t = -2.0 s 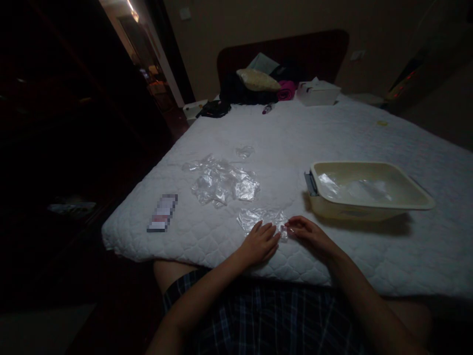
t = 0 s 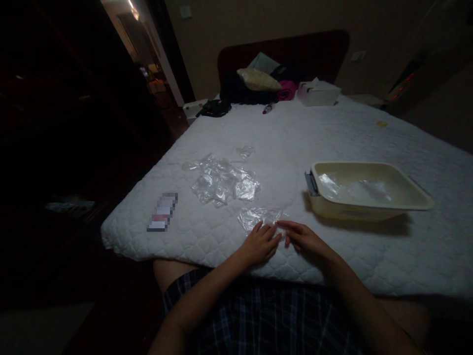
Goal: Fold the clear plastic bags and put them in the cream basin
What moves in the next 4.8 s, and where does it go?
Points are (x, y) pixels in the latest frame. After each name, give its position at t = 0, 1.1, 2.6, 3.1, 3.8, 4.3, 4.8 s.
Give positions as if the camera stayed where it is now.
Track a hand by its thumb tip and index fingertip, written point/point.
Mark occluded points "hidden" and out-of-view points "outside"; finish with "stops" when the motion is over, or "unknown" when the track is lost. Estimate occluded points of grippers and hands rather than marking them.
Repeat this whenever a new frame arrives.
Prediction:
left hand: (277, 248)/(282, 236) (272, 244)/(277, 230) (251, 229)/(254, 228) (252, 231)/(253, 231) (251, 229)/(254, 226) (249, 220)/(250, 217) (248, 220)/(250, 217)
right hand: (286, 230)/(278, 222) (281, 236)/(273, 224) (285, 229)/(280, 226) (285, 228)/(278, 224) (285, 228)/(280, 225) (283, 220)/(281, 216) (279, 222)/(278, 220)

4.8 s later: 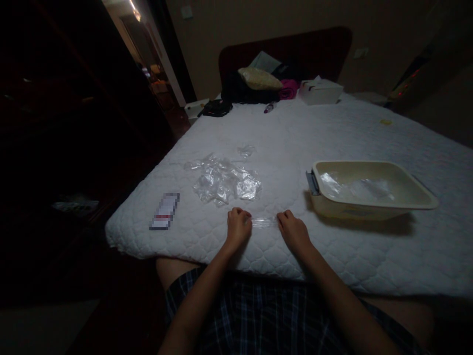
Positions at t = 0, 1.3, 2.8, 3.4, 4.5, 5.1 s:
clear plastic bag: (264, 221) (269, 220) (264, 233) (262, 235) (264, 217) (264, 216)
left hand: (248, 219)/(251, 216) (262, 240)/(265, 226) (259, 236)/(264, 232) (256, 236)/(261, 232) (258, 218)/(257, 222) (259, 212)/(254, 221)
right hand: (280, 221)/(279, 220) (280, 213)/(284, 210) (276, 226)/(266, 223) (270, 239)/(264, 232) (269, 222)/(266, 219) (271, 219)/(266, 214)

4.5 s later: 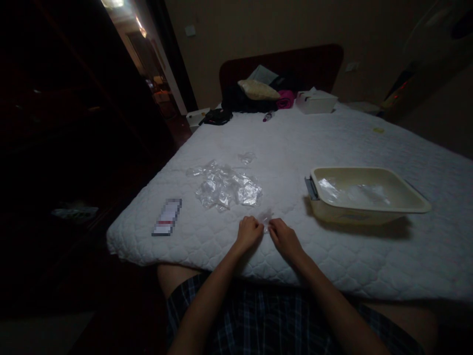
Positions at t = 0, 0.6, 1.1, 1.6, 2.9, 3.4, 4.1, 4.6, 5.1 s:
clear plastic bag: (265, 222) (265, 221) (267, 220) (268, 220) (265, 225) (266, 226) (267, 228) (265, 228) (279, 220)
left hand: (259, 223)/(259, 227) (260, 217)/(256, 226) (257, 226)/(264, 217) (260, 229)/(265, 219) (261, 218)/(258, 222) (264, 218)/(258, 224) (263, 218)/(261, 224) (263, 220)/(261, 222) (257, 213)/(261, 218)
right hand: (270, 227)/(267, 224) (272, 224)/(267, 219) (274, 224)/(268, 219) (276, 224)/(270, 220) (272, 220)/(269, 218) (271, 220)/(269, 220) (269, 223)/(270, 221) (269, 221)/(268, 220) (285, 213)/(285, 214)

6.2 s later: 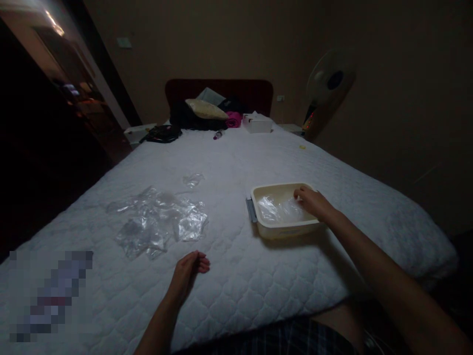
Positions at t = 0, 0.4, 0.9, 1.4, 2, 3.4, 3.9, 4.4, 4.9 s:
clear plastic bag: hidden hidden hidden hidden (192, 225) (197, 252) (206, 243) (200, 251) (199, 251)
left hand: (199, 251)/(204, 257) (199, 251)/(205, 258) (199, 251)/(205, 258) (199, 251)/(205, 258) (183, 253)/(189, 258) (186, 243)/(191, 238) (178, 243)/(183, 243) (170, 248)/(191, 242) (193, 252)/(196, 246)
right hand: (300, 201)/(296, 200) (292, 213)/(291, 210) (293, 217)/(291, 214) (285, 193)/(283, 195) (196, 237)/(191, 233) (207, 245)/(212, 243) (222, 231)/(224, 234) (215, 236)/(216, 236) (213, 239)/(216, 241)

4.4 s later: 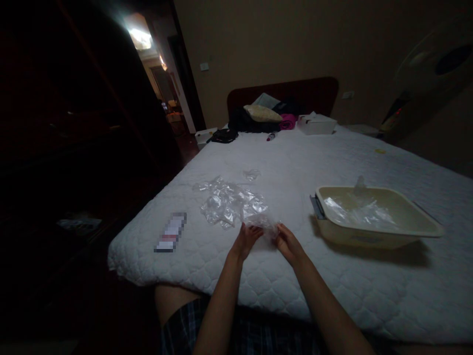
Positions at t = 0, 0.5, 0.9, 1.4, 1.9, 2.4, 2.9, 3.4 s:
clear plastic bag: (264, 233) (262, 232) (262, 234) (262, 258) (267, 261) stops
left hand: (243, 222)/(256, 223) (259, 231)/(260, 228) (246, 230)/(249, 222) (256, 242)/(259, 239) (265, 242)/(265, 238) (257, 231)/(263, 231) (255, 230)/(259, 226) (253, 230)/(253, 222)
right hand: (277, 224)/(277, 224) (275, 225)/(277, 228) (282, 225)/(278, 225) (283, 222)/(278, 227) (284, 223)/(274, 236) (279, 237)/(276, 231) (282, 238)/(273, 221) (281, 229)/(278, 231)

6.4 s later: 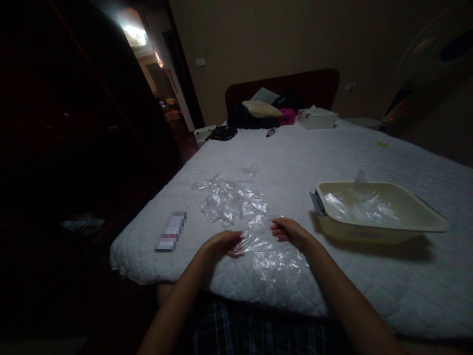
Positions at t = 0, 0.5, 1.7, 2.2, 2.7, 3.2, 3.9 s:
clear plastic bag: (273, 253) (269, 252) (274, 249) (276, 252) (271, 260) (265, 262) (265, 263)
right hand: (275, 221)/(274, 222) (273, 219)/(273, 223) (233, 263)/(231, 261) (243, 246)/(244, 246) (253, 237)/(256, 238) (258, 233)/(259, 228) (259, 233)/(259, 229)

